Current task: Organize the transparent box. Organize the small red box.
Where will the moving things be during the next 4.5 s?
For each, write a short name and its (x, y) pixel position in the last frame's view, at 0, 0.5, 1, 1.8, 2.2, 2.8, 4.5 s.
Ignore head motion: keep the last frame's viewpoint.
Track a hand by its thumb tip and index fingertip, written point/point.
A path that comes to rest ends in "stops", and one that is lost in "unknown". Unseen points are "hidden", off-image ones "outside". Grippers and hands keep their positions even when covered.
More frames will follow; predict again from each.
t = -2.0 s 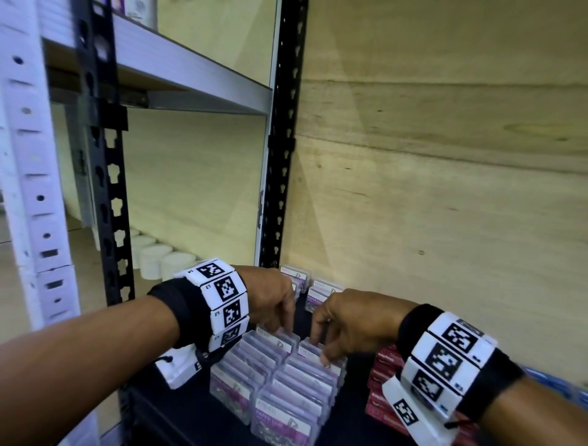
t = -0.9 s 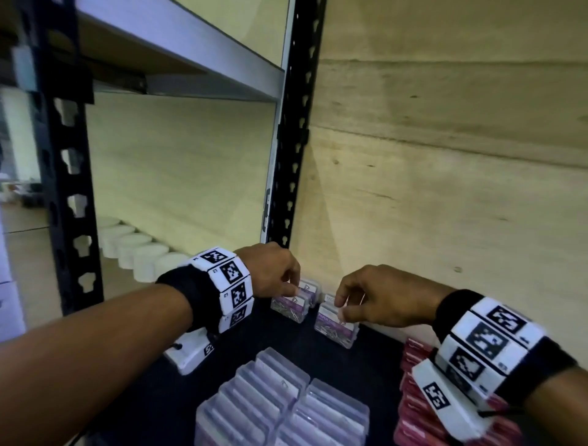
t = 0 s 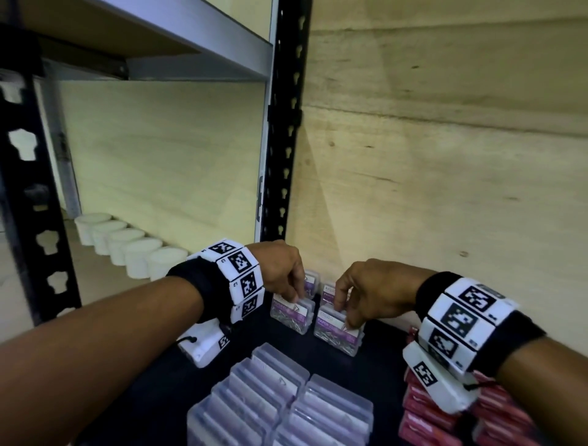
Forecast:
transparent paper clip box: (292, 315) (291, 340) (289, 352) (289, 354) (290, 347) stops
transparent paper clip box: (338, 332) (341, 363) (343, 374) (345, 379) (344, 371) stops
transparent paper clip box: (310, 283) (310, 283) (310, 283) (310, 283) (303, 283) (303, 287) (304, 342)
transparent paper clip box: (329, 293) (329, 293) (329, 293) (329, 293) (339, 302) (340, 306) (350, 361)
left hand: (298, 299)/(304, 297) (298, 326)/(304, 323) (295, 342)/(302, 341) (296, 348)/(302, 349) (302, 274)/(303, 272) (307, 276)/(314, 272) (313, 345)/(312, 340)
right hand: (346, 327)/(338, 313) (350, 363)/(339, 343) (352, 385)/(338, 363) (352, 395)/(338, 377) (338, 298)/(337, 284) (347, 294)/(332, 281) (363, 374)/(340, 355)

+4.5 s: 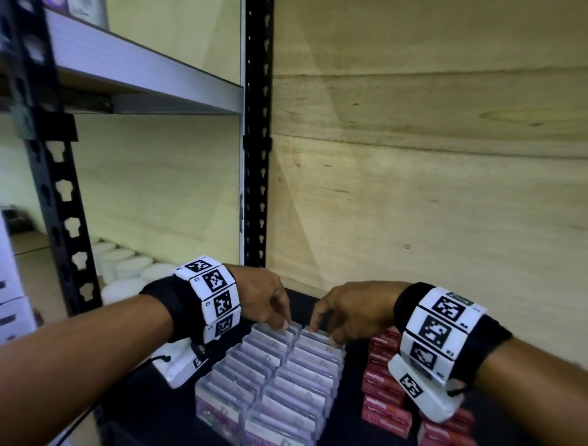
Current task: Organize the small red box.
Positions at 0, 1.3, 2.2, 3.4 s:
transparent paper clip box: (322, 337) hidden (323, 374) (323, 374)
small red staples box: (386, 417) (408, 427) outside outside
small red staples box: (446, 436) outside outside outside
left hand: (291, 327)/(291, 325) (398, 412)/(399, 402) outside outside
right hand: (330, 344)/(313, 333) outside outside outside

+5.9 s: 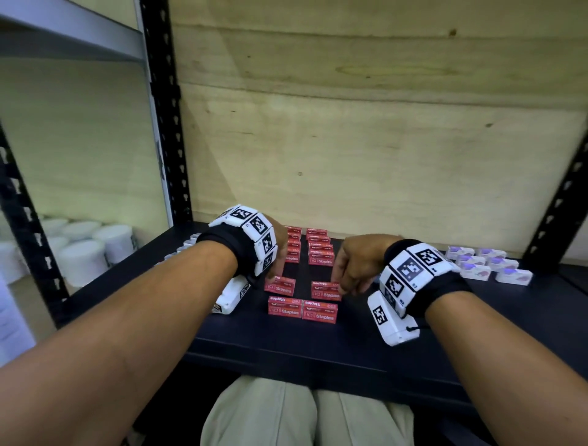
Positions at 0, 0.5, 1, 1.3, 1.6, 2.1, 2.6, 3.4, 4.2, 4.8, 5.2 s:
small red staples box: (280, 286) (276, 296) (285, 298) stops
small red staples box: (326, 292) (331, 306) (323, 304) stops
small red staples box: (292, 257) (292, 257) (292, 257) (292, 257) (292, 257) (292, 257) (288, 256) (283, 287) (284, 290) (289, 292) (289, 292)
small red staples box: (322, 259) (322, 259) (322, 259) (322, 259) (322, 259) (322, 259) (321, 259) (328, 290) (332, 300) (322, 296) (322, 297)
left hand: (263, 281)/(267, 277) (258, 289)/(267, 289) (267, 290)/(277, 292) (277, 293)/(287, 292) (289, 259)/(290, 256) (274, 250)/(278, 243) (286, 243)/(287, 233) (262, 283)/(271, 280) (273, 276)/(278, 284) (277, 281)/(285, 289) (285, 256)/(287, 262)
right hand: (345, 291)/(338, 289) (352, 304)/(344, 306) (340, 301)/(332, 301) (336, 299)/(329, 299) (334, 270)/(333, 271) (329, 248)/(327, 246) (332, 252)/(328, 251) (341, 286)/(339, 285) (348, 294)/(344, 293) (340, 293)/(332, 294) (339, 279)/(334, 282)

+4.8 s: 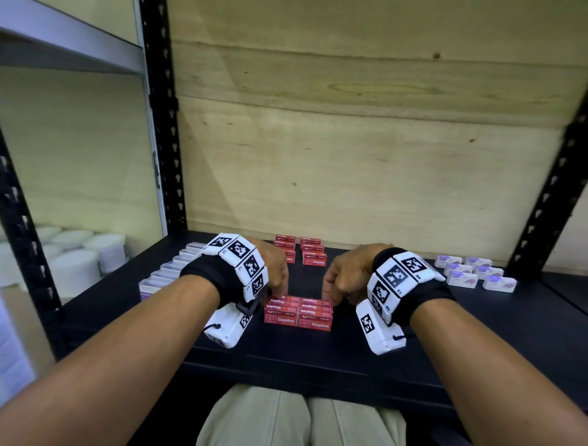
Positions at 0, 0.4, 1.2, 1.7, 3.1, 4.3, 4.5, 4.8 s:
small red staples box: (288, 257) (288, 257) (288, 257) (285, 254) (279, 293) (286, 294) stops
small red staples box: (314, 259) (314, 259) (314, 259) (314, 259) (326, 301) (317, 299) stops
left hand: (273, 289)/(280, 297) (281, 264)/(283, 270) (282, 235)/(286, 234) (280, 245)/(283, 247) (260, 285)/(279, 288) (271, 289)/(286, 291) (272, 291)/(286, 291) (263, 288)/(286, 288)
right hand: (334, 301)/(326, 302) (333, 286)/(328, 289) (329, 252)/(327, 253) (328, 254)/(324, 252) (345, 306)/(334, 301) (334, 301)/(321, 297) stops

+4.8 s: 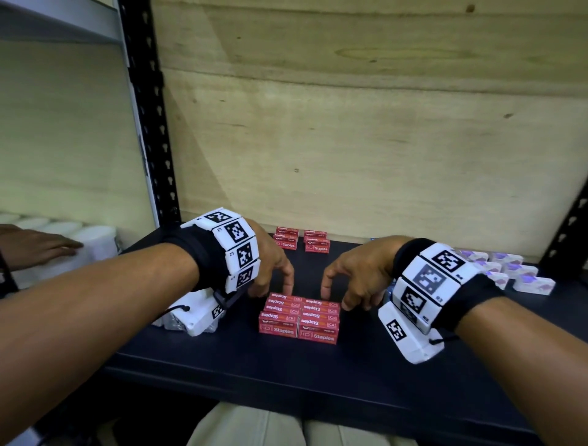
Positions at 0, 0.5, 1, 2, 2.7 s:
small red staples box: (286, 243) (286, 243) (285, 242) (283, 287) (285, 294)
small red staples box: (317, 246) (317, 246) (317, 247) (324, 288) (331, 302)
left hand: (258, 292)/(286, 290) (279, 230)/(288, 231) (274, 234)/(279, 231) (274, 279)/(279, 276) (268, 289)/(287, 287)
right hand: (343, 306)/(325, 296) (326, 235)/(323, 233) (332, 243)/(329, 241) (339, 287)/(335, 284) (353, 309)/(338, 303)

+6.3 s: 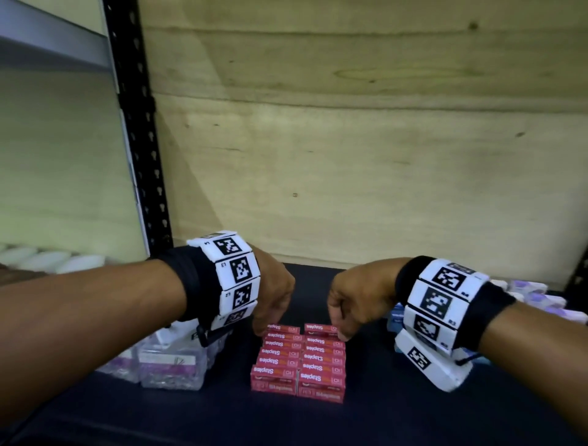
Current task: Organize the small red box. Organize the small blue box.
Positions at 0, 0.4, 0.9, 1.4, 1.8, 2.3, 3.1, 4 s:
small blue staples box: hidden hidden hidden (420, 345) (423, 346) (431, 359) (456, 415) (456, 420)
small blue staples box: hidden hidden hidden (473, 353) (479, 354) (488, 376) (531, 443) (526, 441)
left hand: (264, 326)/(269, 322) (266, 325)/(288, 322) (266, 330)/(290, 327) (334, 303)/(333, 295) (423, 337)/(415, 320) (427, 351)/(421, 339) (449, 417)/(437, 396) (442, 422)/(438, 407)
right hand: (337, 339)/(336, 333) (353, 346)/(331, 334) (347, 345)/(327, 335) (406, 316)/(393, 306) (493, 353)/(481, 333) (494, 381)/(489, 367) (522, 439)/(515, 422) (513, 434)/(512, 423)

